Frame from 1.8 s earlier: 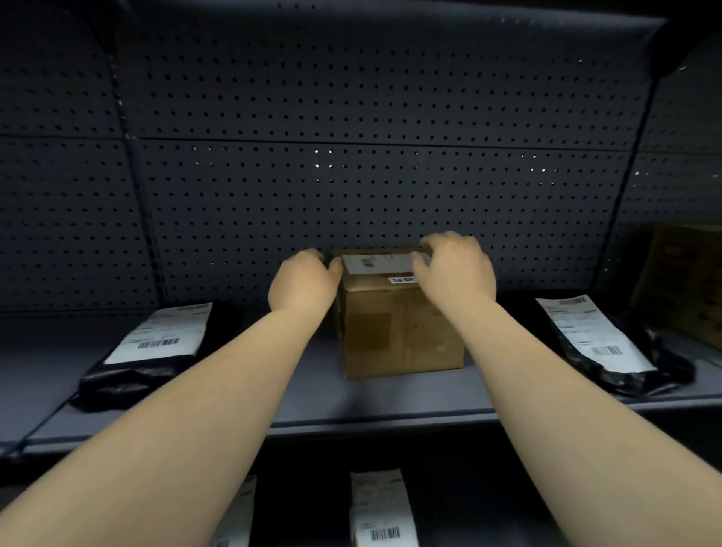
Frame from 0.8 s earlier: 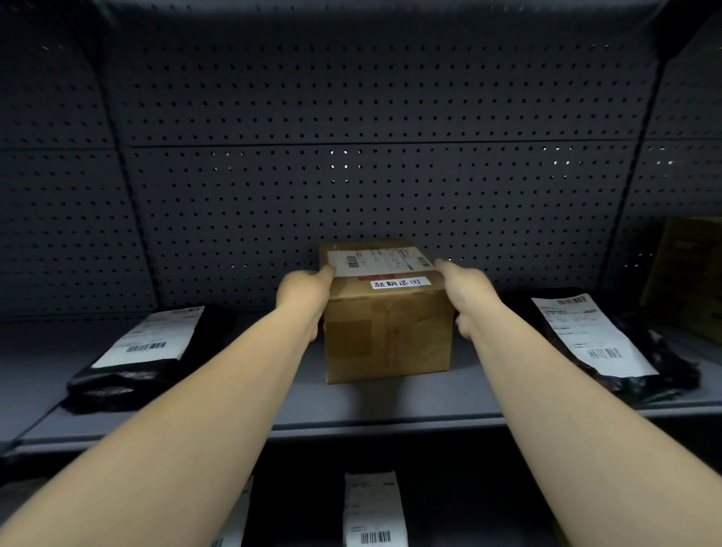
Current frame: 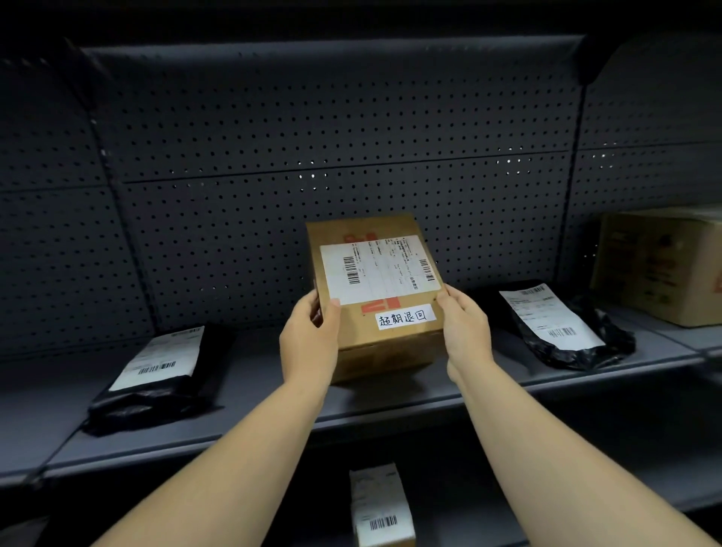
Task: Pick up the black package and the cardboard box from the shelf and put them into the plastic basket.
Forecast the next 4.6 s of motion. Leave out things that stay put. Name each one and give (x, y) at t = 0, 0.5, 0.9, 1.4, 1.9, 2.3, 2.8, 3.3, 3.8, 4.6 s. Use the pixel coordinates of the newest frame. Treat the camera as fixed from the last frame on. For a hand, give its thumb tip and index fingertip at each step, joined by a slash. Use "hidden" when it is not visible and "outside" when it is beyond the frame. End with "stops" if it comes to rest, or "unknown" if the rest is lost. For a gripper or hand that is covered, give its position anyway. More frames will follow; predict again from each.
small cardboard box with white labels: (378, 295) (381, 294) (381, 295) (380, 295) (334, 285) (295, 293) (269, 294) (273, 319) (383, 291) outside
left hand: (329, 294)/(321, 283) (334, 275)/(309, 252) (388, 222)/(375, 207) (386, 211)/(371, 211) (306, 193)/(293, 213) (215, 218)/(223, 248) (159, 266)/(188, 286) (160, 304)/(174, 307) (269, 272)/(278, 278) outside
right hand: (440, 288)/(431, 283) (448, 300)/(443, 287) (445, 301)/(440, 288) (443, 302)/(440, 286) (412, 271)/(422, 294) (372, 264)/(373, 278) (364, 263)/(358, 255) (373, 291)/(364, 274) (489, 263)/(479, 242) outside

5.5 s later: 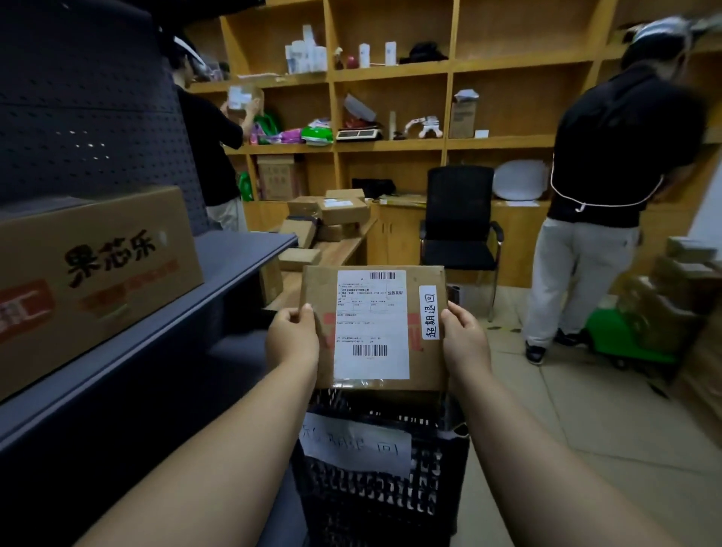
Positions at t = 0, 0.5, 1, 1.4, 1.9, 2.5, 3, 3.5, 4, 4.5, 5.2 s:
small cardboard box with white labels: (375, 328) (370, 347) (378, 373) (380, 387) (380, 404) (380, 423) (379, 409) (373, 402) (373, 402) hidden hidden
left hand: (301, 301)/(305, 313) (322, 323)/(323, 334) (333, 348)/(333, 360) (337, 364)/(337, 375) unknown
right hand: (446, 309)/(445, 300) (426, 341)/(424, 337) (429, 368)/(424, 368) (428, 379)/(417, 381) unknown

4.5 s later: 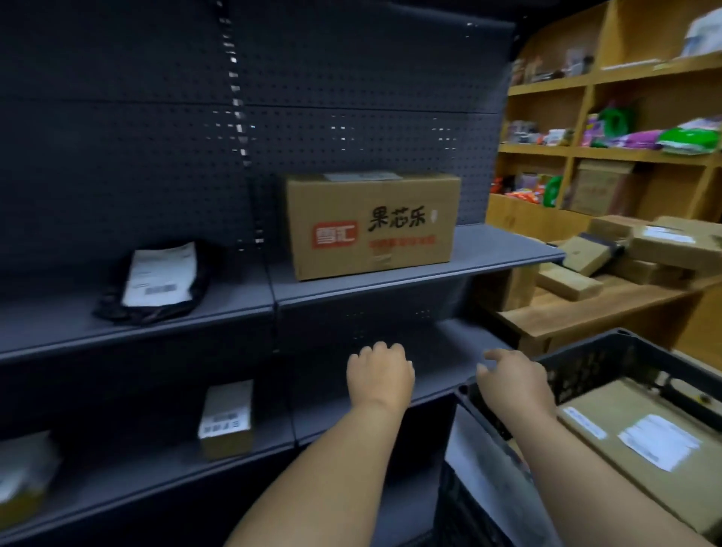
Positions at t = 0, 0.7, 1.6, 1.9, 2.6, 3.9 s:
wide black plastic package: (160, 281) (160, 281) (160, 281) (162, 283) (180, 288) (81, 266)
left hand: (406, 355)/(392, 357) (125, 344)/(112, 350) (84, 274)/(79, 282) (116, 263)/(113, 276) (139, 259)/(140, 275) (39, 255)/(51, 254)
right hand: (484, 357)/(485, 344) (246, 330)/(254, 312) (152, 278)/(166, 263) (187, 261)/(198, 249) (201, 256)/(201, 266) (133, 250)/(118, 257)

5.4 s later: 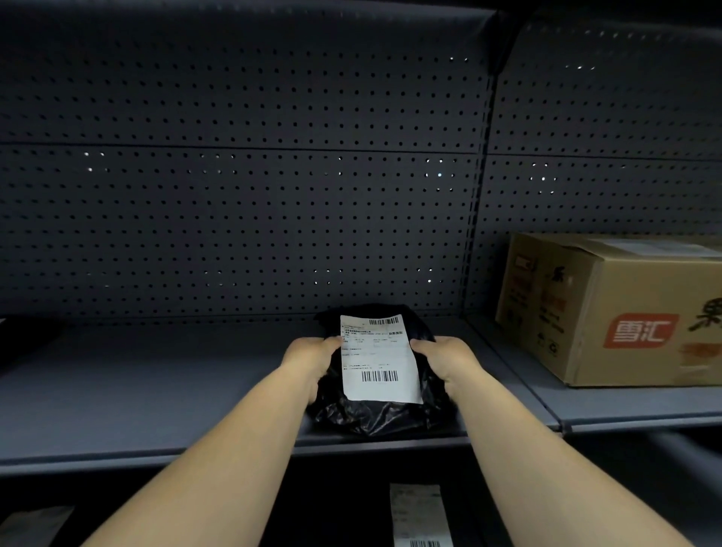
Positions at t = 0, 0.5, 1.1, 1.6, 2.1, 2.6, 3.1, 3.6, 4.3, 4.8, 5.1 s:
wide black plastic package: (379, 368) (375, 351) stops
large cardboard box with red logo: (626, 309) (626, 309) (626, 309) (626, 309) (626, 309) (644, 318) (653, 304) (680, 263) (706, 268) (701, 309) (692, 319)
left hand: (345, 333)/(336, 342) (357, 313)/(334, 315) (463, 311)/(431, 304) (582, 259)/(533, 258) (608, 228)/(573, 246) (585, 220)/(545, 237) (575, 217)/(550, 235) (599, 225)/(558, 225) (601, 252)/(564, 243) (596, 218)/(576, 234) (590, 218)/(555, 240)
right hand: (409, 342)/(408, 348) (422, 305)/(430, 295) (512, 316)/(515, 301) (680, 275)/(681, 261) outside outside outside outside outside outside outside

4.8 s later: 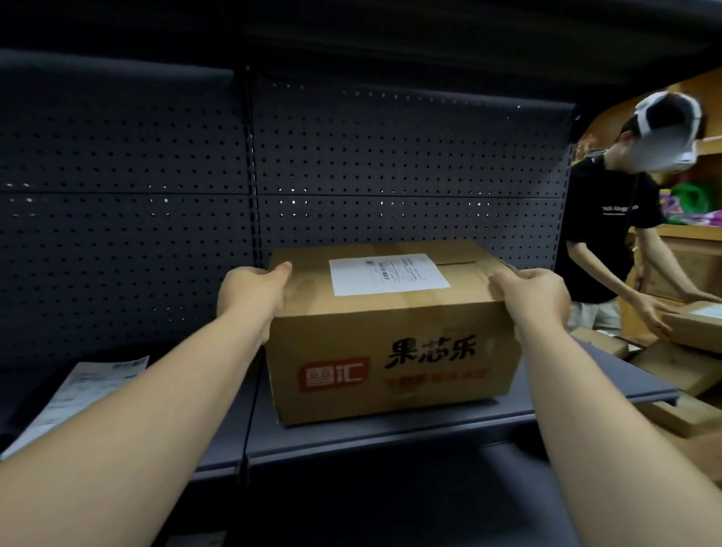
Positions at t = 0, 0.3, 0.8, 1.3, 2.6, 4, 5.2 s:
left hand: (283, 256)/(276, 271) (289, 255)/(276, 276) (296, 256)/(284, 275) (257, 256)/(240, 262) unknown
right hand: (498, 265)/(514, 271) (494, 275)/(500, 291) (493, 270)/(500, 293) (430, 255)/(446, 247) unknown

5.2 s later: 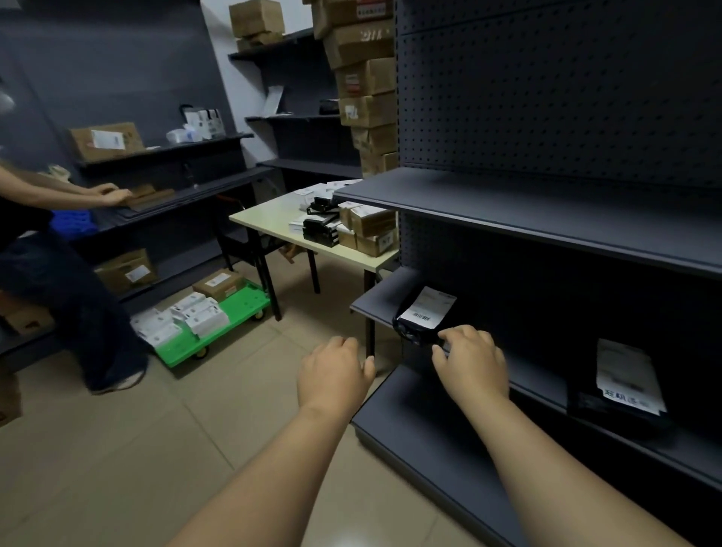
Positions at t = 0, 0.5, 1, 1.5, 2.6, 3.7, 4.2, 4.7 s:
left hand: (369, 351)/(355, 344) (383, 289)/(375, 292) (408, 285)/(399, 285) (409, 291)/(400, 295) (409, 286)/(412, 288) (406, 300)/(407, 298) (412, 310)/(413, 312) (413, 301)/(410, 302)
right hand: (435, 340)/(440, 328) (437, 303)/(443, 296) (448, 302)/(456, 297) (441, 305)/(451, 304) (441, 307)/(436, 306) (437, 322)/(437, 319) (443, 327)/(451, 332) (454, 319)/(462, 326)

